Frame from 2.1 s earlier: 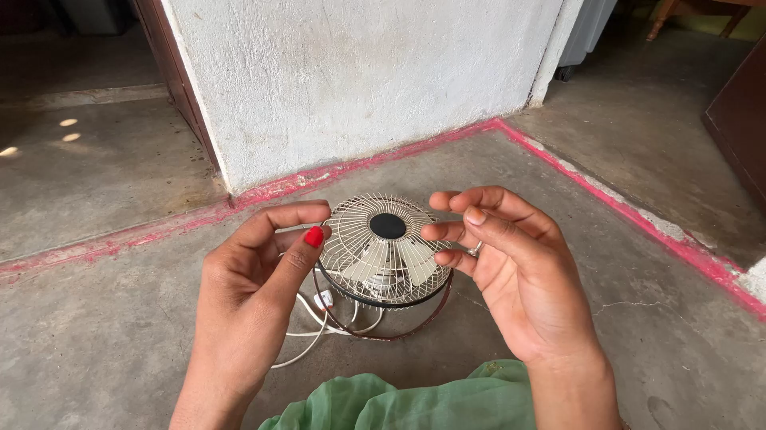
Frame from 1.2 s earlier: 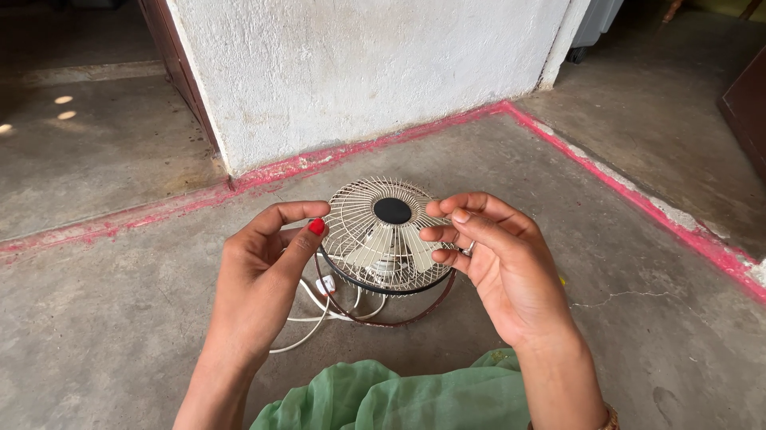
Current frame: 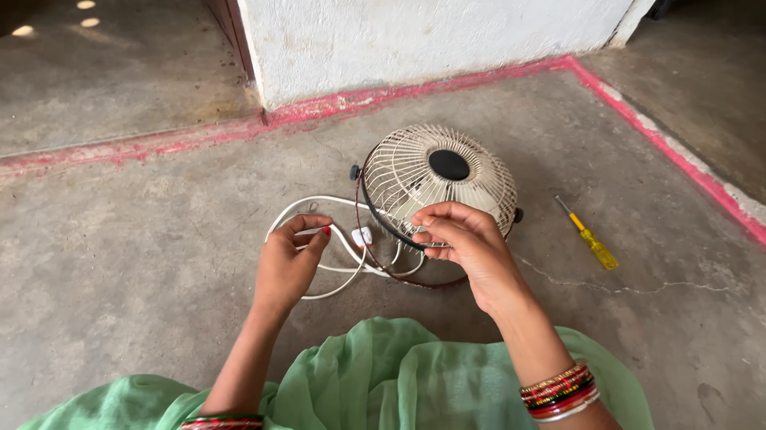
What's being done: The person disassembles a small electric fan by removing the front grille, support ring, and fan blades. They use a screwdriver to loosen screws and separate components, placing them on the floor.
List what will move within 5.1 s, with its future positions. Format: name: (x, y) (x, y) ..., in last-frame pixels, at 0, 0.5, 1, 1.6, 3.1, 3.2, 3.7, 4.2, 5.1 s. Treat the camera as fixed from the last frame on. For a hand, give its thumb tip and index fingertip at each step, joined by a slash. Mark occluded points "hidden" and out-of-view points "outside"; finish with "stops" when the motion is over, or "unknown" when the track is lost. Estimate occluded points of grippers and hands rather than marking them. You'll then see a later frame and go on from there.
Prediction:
white power cord with plug: (328, 247) (328, 247) (307, 243) (308, 245) (257, 197) (264, 211) (298, 220) (265, 192) (314, 188)
left hand: (325, 234)/(326, 223) (323, 250)/(324, 241) (347, 280)/(345, 263) (343, 291)/(339, 274) (208, 159)/(211, 145) (253, 191)/(257, 184) (338, 260)/(347, 249) (267, 201)/(254, 192) (317, 210)/(306, 182)
right hand: (431, 218)/(420, 219) (355, 260)/(351, 255) (355, 271)/(355, 255) (364, 251)/(349, 237) (381, 281)/(354, 247) (382, 280)/(355, 246) (387, 278)/(361, 241) (386, 279)/(360, 246) (398, 259)/(383, 250)

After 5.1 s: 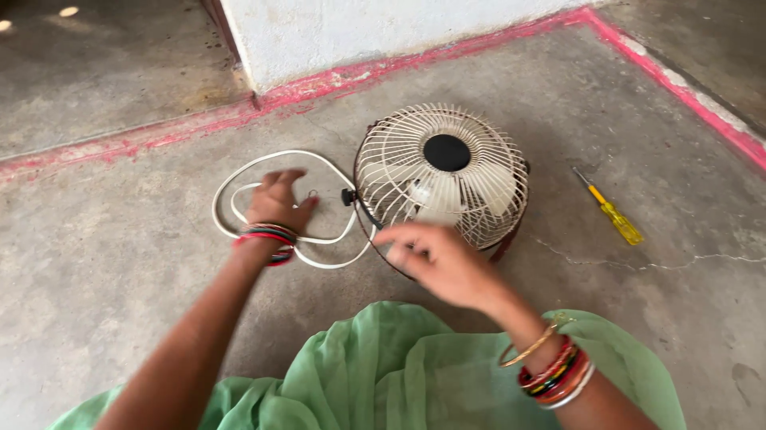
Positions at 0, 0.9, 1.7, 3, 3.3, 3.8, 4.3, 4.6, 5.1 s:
small white cage fan with maroon stand: (442, 179) (449, 177) (416, 176) (389, 175) stops
black round knob: (527, 167) (527, 167) (527, 167) (457, 197) (453, 199) (451, 196) stops
left hand: (314, 202)/(300, 173) (468, 236)/(515, 180) (367, 236)/(401, 154) (424, 172)/(419, 135) stops
right hand: (397, 254)/(381, 245) (535, 187)/(517, 186) (451, 230)/(479, 190) (447, 185)/(463, 204) (447, 195)/(461, 194) (459, 203)/(470, 180) (459, 205)/(453, 176) (450, 198)/(465, 190) (449, 197)/(467, 178)

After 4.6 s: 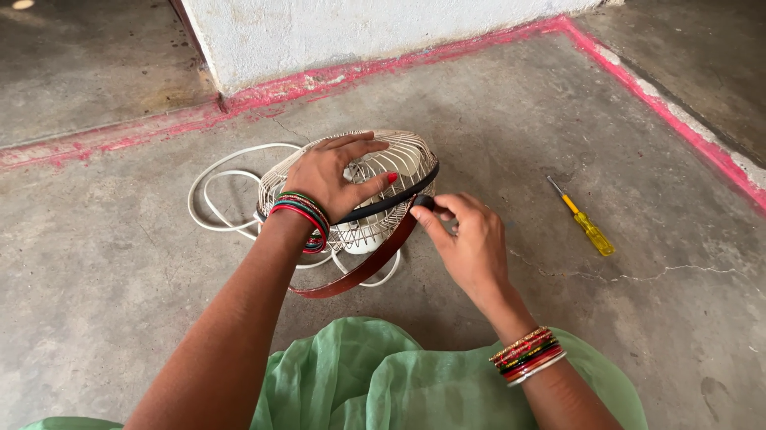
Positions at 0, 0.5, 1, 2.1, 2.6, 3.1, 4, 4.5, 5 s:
left hand: (389, 181)/(384, 142) (389, 183)/(384, 145) (387, 183)/(382, 146) (386, 183)/(382, 146) (387, 184)/(380, 147) (386, 185)/(380, 146) (386, 184)/(382, 145) (388, 185)/(382, 149) (395, 165)/(396, 142)
right hand: (416, 214)/(433, 204) (414, 213)/(433, 193) (422, 212)/(435, 183) (413, 210)/(429, 181) (425, 214)/(432, 184) (412, 229)/(413, 200) (415, 219)/(415, 197) (417, 227)/(406, 204) (438, 211)/(432, 178)

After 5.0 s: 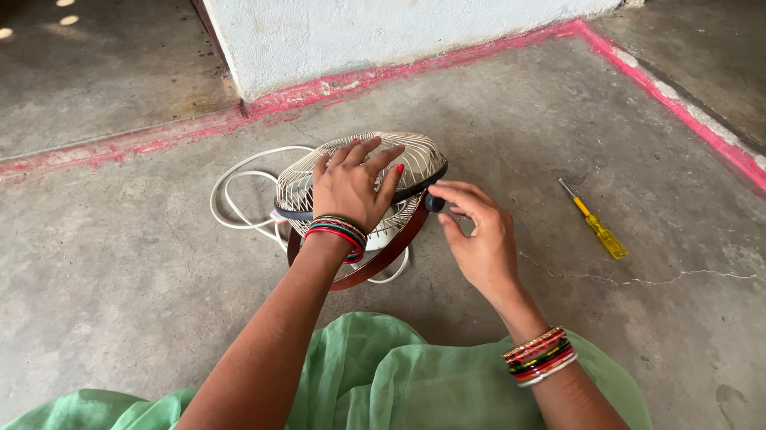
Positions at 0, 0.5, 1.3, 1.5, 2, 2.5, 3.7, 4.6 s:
black round knob: (434, 202) (434, 201) (434, 202) (433, 203) (434, 201) (428, 246) (387, 310) (487, 243)
left hand: (398, 169)/(400, 147) (397, 170)/(398, 148) (396, 172)/(397, 150) (397, 173)/(396, 150) (396, 174)/(395, 151) (394, 174)/(393, 152) (392, 179)/(392, 155) (390, 183)/(391, 157)
right hand: (439, 214)/(432, 182) (428, 213)/(433, 177) (427, 211)/(433, 189) (433, 216)/(426, 189) (426, 213)/(435, 189) (428, 210)/(430, 199) (395, 320)/(373, 300) (481, 249)/(489, 237)

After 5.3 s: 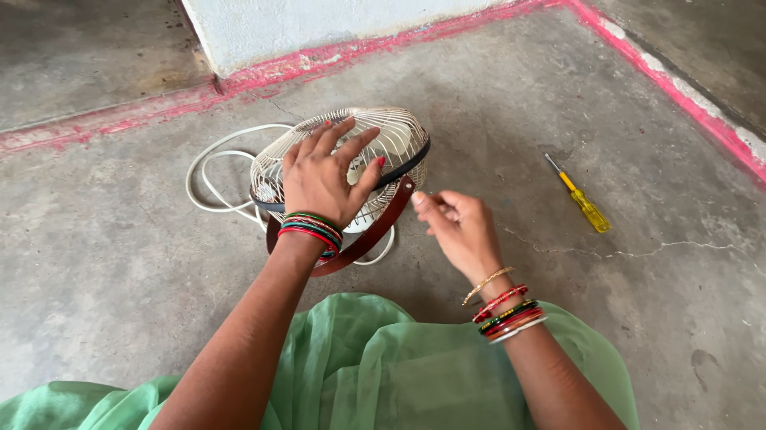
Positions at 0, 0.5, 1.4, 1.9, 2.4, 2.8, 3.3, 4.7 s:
small white cage fan with maroon stand: (340, 171) (345, 173) (356, 170) (361, 166) stops
small metal washer: (409, 186) hidden hidden hidden (452, 183) (454, 183) (490, 199) hidden
left hand: (378, 163)/(373, 131) (407, 182)/(387, 129) (431, 166)/(408, 119) (449, 176)/(430, 129) (446, 179)/(433, 131) (447, 181)/(435, 131) (446, 177)/(432, 129) (373, 191)/(354, 134)
right hand: (418, 198)/(417, 209) (399, 205)/(396, 216) (408, 211)/(416, 229) (428, 213)/(450, 201) (444, 188)/(452, 179) (448, 187)/(453, 183) (490, 201)/(494, 201) (447, 193)/(455, 176)

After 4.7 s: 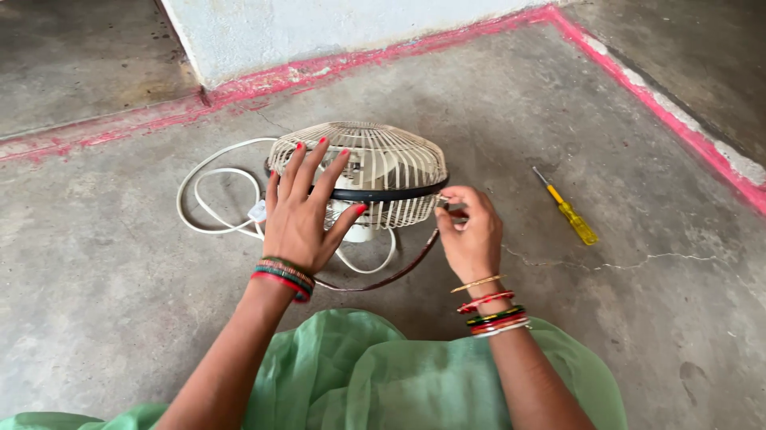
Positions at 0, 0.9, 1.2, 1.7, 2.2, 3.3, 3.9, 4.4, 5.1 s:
small white cage fan with maroon stand: (357, 179) (352, 183) (335, 183) (356, 175) (355, 180) (335, 211) (326, 217) (297, 208) (295, 220)
left hand: (365, 207)/(345, 150) (293, 240)/(282, 248) (279, 224)/(267, 226) (321, 153)/(290, 158) (303, 135)/(300, 124) (273, 125)/(275, 132) (268, 134)/(266, 129) (386, 194)/(359, 128) (332, 267)/(358, 178)
right hand: (438, 208)/(446, 191) (299, 202)/(321, 141) (288, 181)/(335, 137) (316, 187)/(361, 134) (393, 179)/(429, 156) (416, 226)/(421, 218) (396, 224)/(408, 206) (367, 272)/(366, 234) (390, 209)/(388, 235)

